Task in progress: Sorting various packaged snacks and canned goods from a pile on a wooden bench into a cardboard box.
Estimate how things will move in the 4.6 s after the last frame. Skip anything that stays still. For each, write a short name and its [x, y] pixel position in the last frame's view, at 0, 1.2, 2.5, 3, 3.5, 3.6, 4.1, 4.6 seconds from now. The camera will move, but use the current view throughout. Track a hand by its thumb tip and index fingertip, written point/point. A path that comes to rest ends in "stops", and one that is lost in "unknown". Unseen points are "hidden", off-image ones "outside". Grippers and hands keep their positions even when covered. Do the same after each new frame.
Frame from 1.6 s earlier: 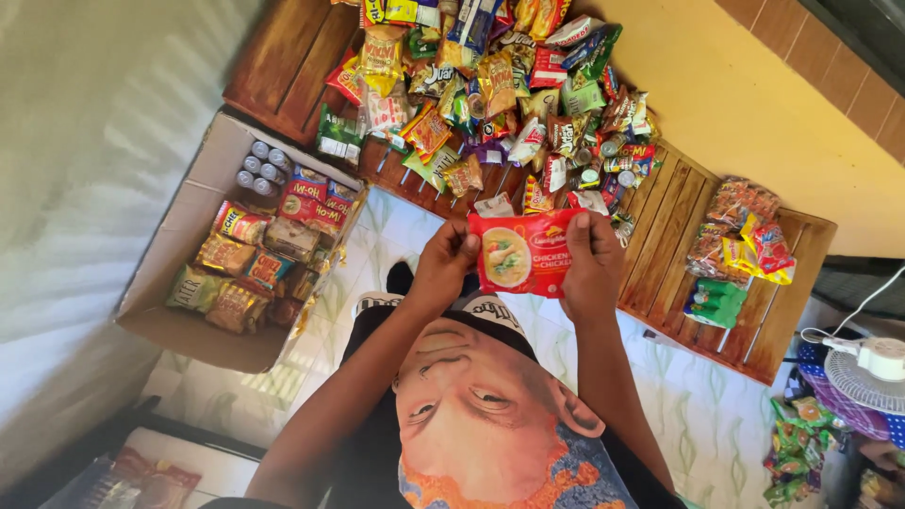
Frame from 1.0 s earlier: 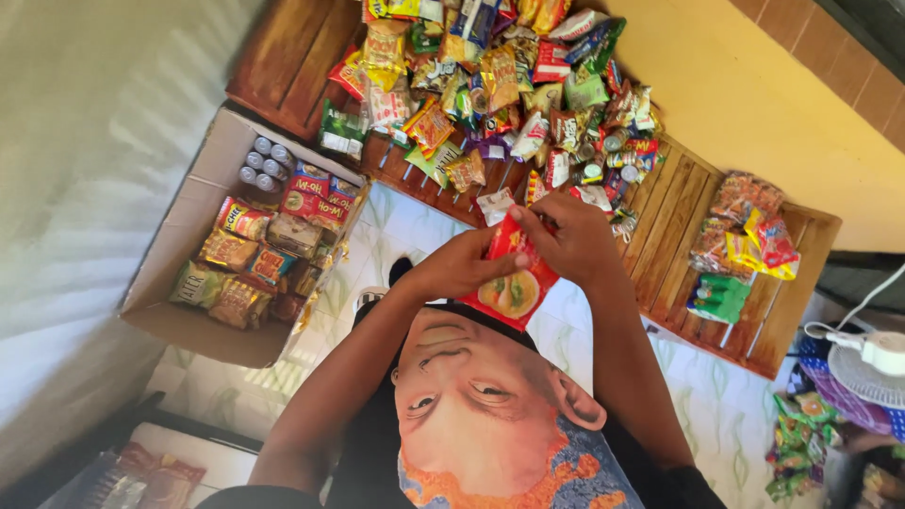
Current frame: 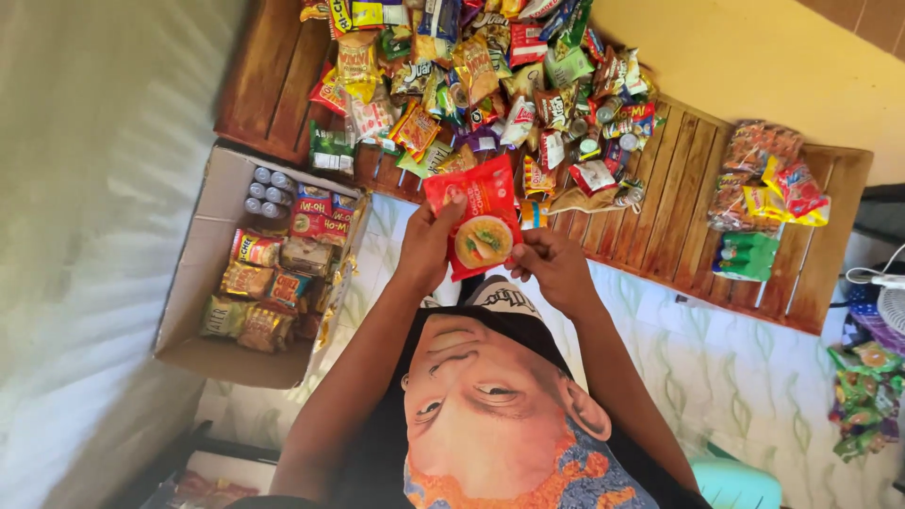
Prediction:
red instant noodle packet: [475, 216] [480, 212] [495, 250] [498, 245] [496, 229] [487, 226] [527, 191] [582, 177]
left hand: [455, 200]/[463, 198] [455, 195]/[457, 181] [497, 218]/[506, 222] [480, 206]/[496, 218] [470, 189]/[484, 195] [465, 185]/[478, 193] [493, 238]/[492, 218] [477, 228]/[476, 215]
right hand: [519, 247]/[512, 247] [494, 263]/[486, 273] [534, 222]/[533, 212] [544, 215]/[533, 212] [533, 234]/[513, 231] [515, 254]/[498, 258] [551, 224]/[526, 217] [597, 212]/[580, 206]

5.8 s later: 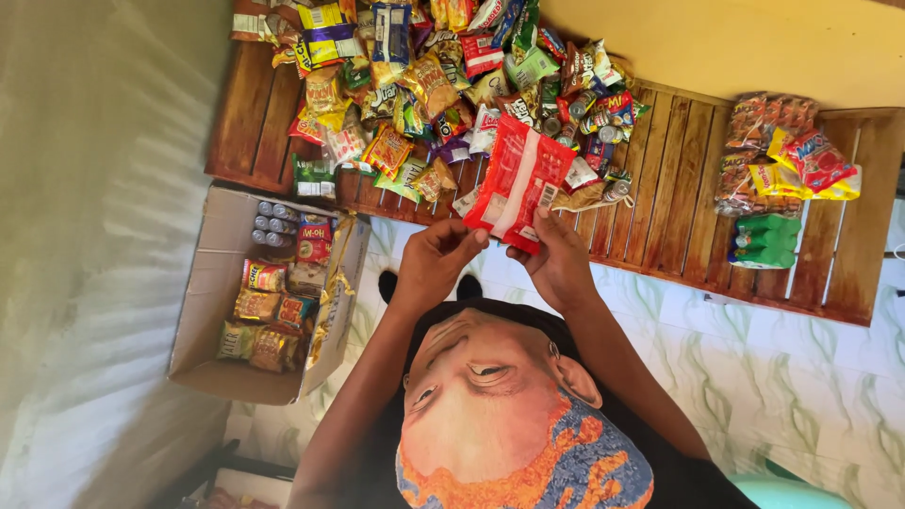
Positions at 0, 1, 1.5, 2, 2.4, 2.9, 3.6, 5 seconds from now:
red instant noodle packet: [519, 184] [454, 223] [435, 263] [367, 293] [338, 312] [231, 284] [276, 234] [290, 226]
left hand: [481, 237]/[480, 242] [428, 208]/[448, 193] [416, 226]/[428, 225] [364, 293]/[367, 281] [355, 324]/[349, 301] [263, 297]/[259, 292] [300, 248]/[296, 251] [302, 292]/[306, 290]
right hand: [546, 213]/[525, 209] [513, 233]/[514, 217] [463, 269]/[463, 260] [399, 289]/[407, 279] [344, 262]/[345, 254] [273, 283]/[282, 272] [293, 241]/[296, 232] [335, 272]/[336, 271]

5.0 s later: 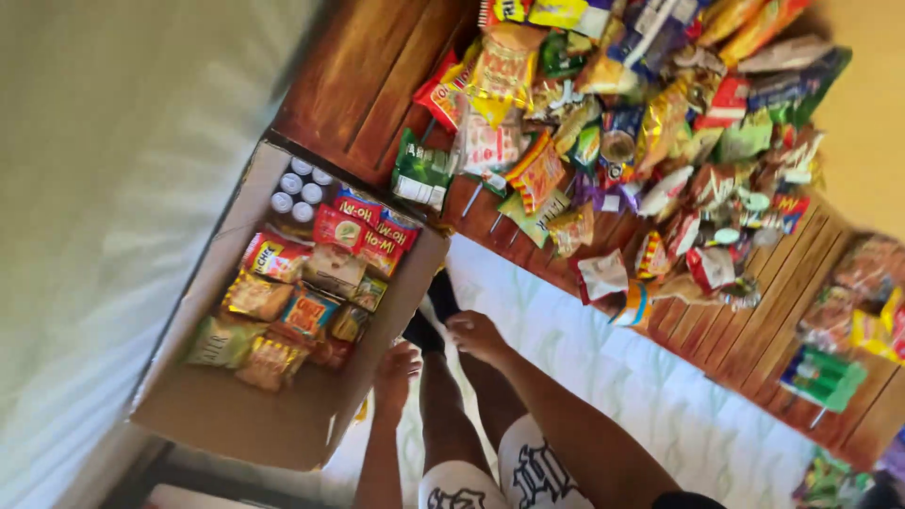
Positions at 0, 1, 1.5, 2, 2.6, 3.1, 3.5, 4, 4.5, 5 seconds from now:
clear Aji-No-Moto seasoning pack: [489, 141] [491, 121] [505, 148] [615, 291] outside [862, 505] outside outside outside outside
left hand: [405, 353]/[407, 347] [477, 113]/[462, 114] [495, 143]/[490, 133] [554, 302]/[533, 276] outside/[804, 469] [813, 453]/[778, 426] outside/[901, 474] outside/[861, 474] outside/[861, 496] outside
right hand: [449, 330]/[447, 324] [498, 116]/[521, 98] [541, 149]/[535, 148] [645, 302]/[638, 268] outside outside outside outside outside outside

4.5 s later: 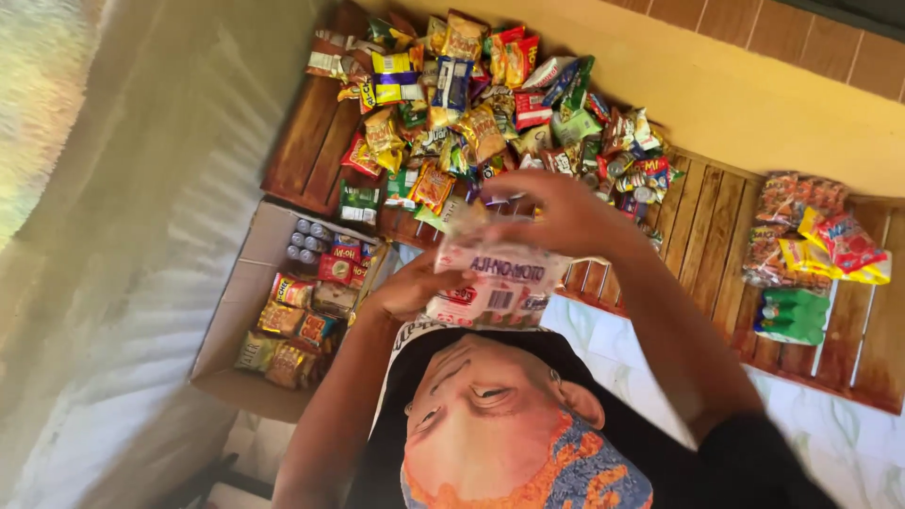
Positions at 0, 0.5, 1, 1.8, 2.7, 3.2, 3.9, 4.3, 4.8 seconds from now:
clear Aji-No-Moto seasoning pack: [498, 276] [505, 285] [473, 258] [490, 207] [464, 236] [475, 270] [441, 223] [457, 260] [446, 260]
left hand: [467, 278]/[478, 260] [471, 285]/[484, 273] [427, 253]/[447, 252] [444, 274]/[448, 239] [416, 237]/[448, 223] [428, 268]/[466, 235] [403, 268]/[453, 236] [405, 274]/[437, 239] [383, 275]/[423, 220]
right hand: [494, 238]/[487, 188] [446, 224]/[437, 206] [545, 205]/[543, 202] [529, 237]/[525, 207] [546, 235]/[535, 217] [515, 258]/[505, 209] [448, 286]/[442, 237] [435, 332]/[413, 268] [518, 254]/[498, 225]

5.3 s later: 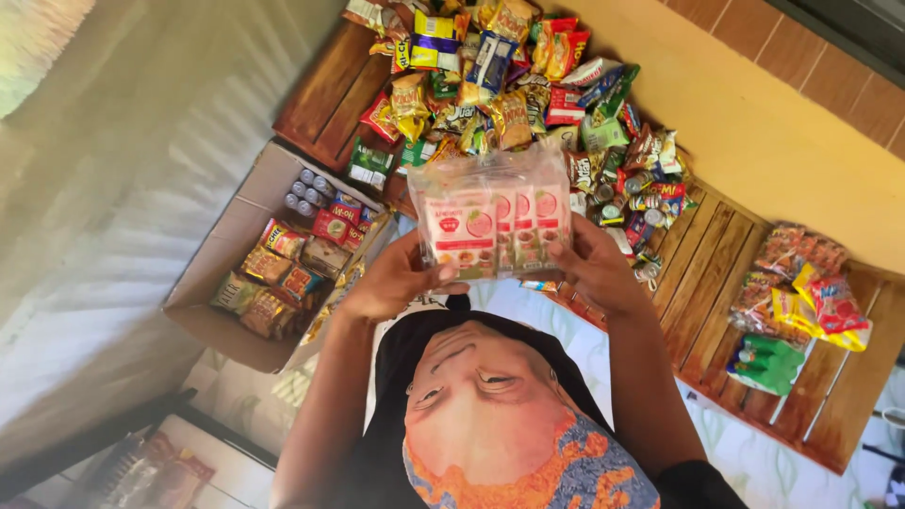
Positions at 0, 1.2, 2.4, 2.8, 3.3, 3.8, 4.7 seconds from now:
clear Aji-No-Moto seasoning pack: [492, 215] [402, 234] [382, 258] [339, 267] [281, 244] [301, 203] [353, 227]
left hand: [453, 268]/[463, 230] [333, 263]/[361, 237] [296, 287]/[317, 252] [238, 282]/[279, 281] [186, 245]/[214, 243] [260, 222]/[263, 222] [323, 231]/[321, 230]
right hand: [553, 244]/[540, 215] [496, 250]/[490, 251] [383, 235]/[378, 228] [299, 233]/[301, 235] [244, 203]/[247, 209] [278, 186]/[280, 186] [350, 215]/[348, 213]

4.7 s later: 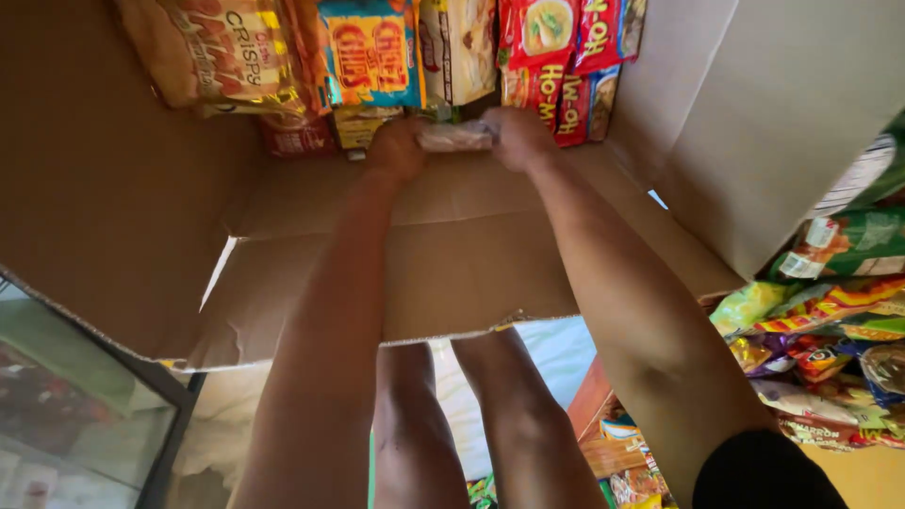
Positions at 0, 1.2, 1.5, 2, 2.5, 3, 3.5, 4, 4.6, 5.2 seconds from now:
clear Aji-No-Moto seasoning pack: [455, 136] [382, 140] [382, 140] [382, 140] [382, 140] hidden hidden hidden hidden hidden
small labeled tin can: hidden hidden hidden hidden hidden [858, 417] [858, 417] [871, 419] outside outside
left hand: [416, 150]/[410, 135] [340, 242]/[343, 267] [295, 347]/[302, 357] [329, 464]/[339, 439] [506, 400]/[503, 379] [818, 456]/[791, 456] outside/[900, 438] [879, 409]/[834, 402] outside/[874, 508] outside
right hand: [489, 144]/[486, 133] [459, 204]/[453, 192] [583, 321]/[558, 307] outside/[584, 502] outside/[603, 508] [770, 476]/[761, 465] [875, 435]/[873, 441] [885, 429]/outside outside outside

